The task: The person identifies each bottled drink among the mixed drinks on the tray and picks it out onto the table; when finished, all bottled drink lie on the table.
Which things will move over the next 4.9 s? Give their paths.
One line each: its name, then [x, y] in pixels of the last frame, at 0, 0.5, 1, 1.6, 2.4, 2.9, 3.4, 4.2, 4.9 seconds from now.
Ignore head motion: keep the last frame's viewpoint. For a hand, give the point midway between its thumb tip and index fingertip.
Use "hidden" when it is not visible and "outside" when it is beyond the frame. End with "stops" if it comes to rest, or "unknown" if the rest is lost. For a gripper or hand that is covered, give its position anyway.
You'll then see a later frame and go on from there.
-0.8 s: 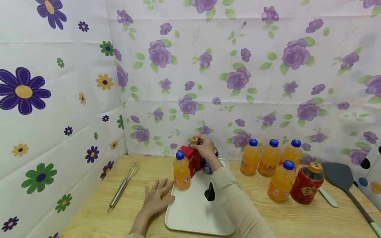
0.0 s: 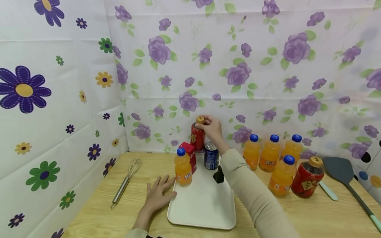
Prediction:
red-labeled tea bottle with gold cap: [198, 135] [211, 119] [243, 149] [254, 173] [258, 177] stops
right hand: [195, 120] [212, 99] [238, 124] [250, 150] [254, 156] [254, 155] [247, 147] [187, 153] [176, 151]

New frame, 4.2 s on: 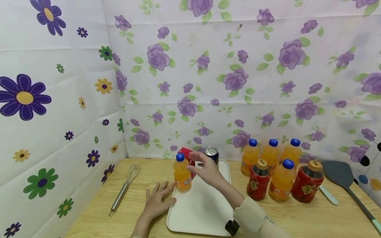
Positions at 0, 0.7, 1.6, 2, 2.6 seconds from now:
orange juice bottle with blue cap: [182, 174] [182, 174] [198, 185] [219, 180] [262, 190]
right hand: [186, 158] [175, 156] [193, 166] [216, 161] [256, 167]

